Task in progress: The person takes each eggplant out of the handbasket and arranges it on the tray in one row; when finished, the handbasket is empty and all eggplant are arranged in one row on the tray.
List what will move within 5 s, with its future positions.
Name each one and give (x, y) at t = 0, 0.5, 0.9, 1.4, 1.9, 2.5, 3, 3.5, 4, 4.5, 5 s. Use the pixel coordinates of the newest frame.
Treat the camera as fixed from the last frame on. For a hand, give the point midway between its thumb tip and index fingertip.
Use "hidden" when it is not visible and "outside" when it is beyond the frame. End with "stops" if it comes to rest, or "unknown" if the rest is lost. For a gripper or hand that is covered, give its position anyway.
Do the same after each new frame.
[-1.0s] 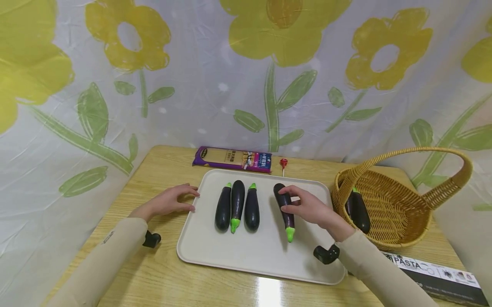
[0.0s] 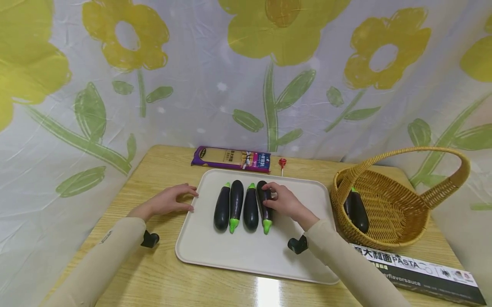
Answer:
right hand: (257, 195) (255, 196) (254, 196) (256, 197) (261, 196) (288, 211) (331, 205) (359, 188) (354, 193) (349, 197) (353, 196)

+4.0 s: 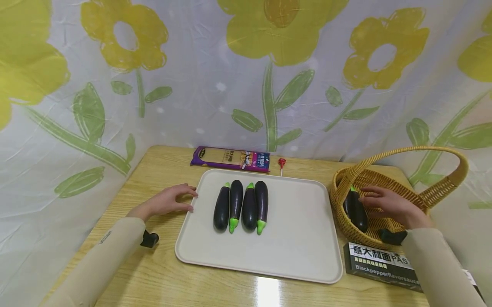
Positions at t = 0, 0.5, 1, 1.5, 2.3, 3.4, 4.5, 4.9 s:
dark purple eggplant with green stem: (357, 209) (357, 210) (364, 206) (365, 205) (366, 220) (297, 219) (273, 209) (273, 209)
right hand: (353, 193) (348, 196) (352, 196) (353, 195) (355, 208) (287, 211) (265, 203) (265, 204)

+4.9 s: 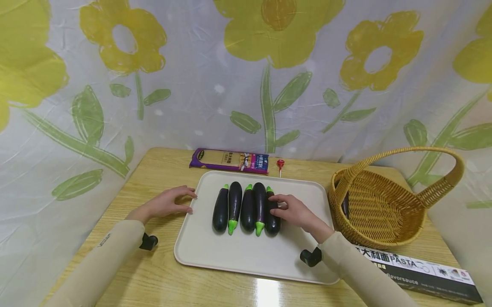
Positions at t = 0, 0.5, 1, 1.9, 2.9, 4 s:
dark purple eggplant with green stem: (345, 206) (345, 206) (345, 206) (345, 206) (346, 208) (364, 206)
right hand: (264, 205) (270, 207) (306, 214) (351, 186) (338, 192) (351, 195)

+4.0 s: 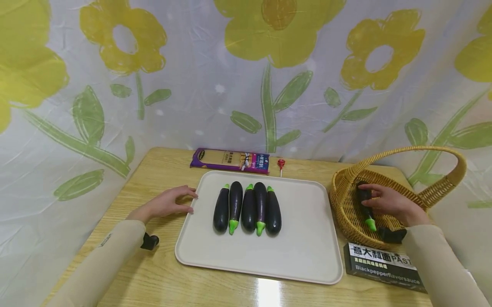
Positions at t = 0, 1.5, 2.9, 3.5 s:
dark purple eggplant with green stem: (365, 206) (322, 222) (287, 210) hidden
right hand: (352, 194) (309, 215) (277, 202) unknown

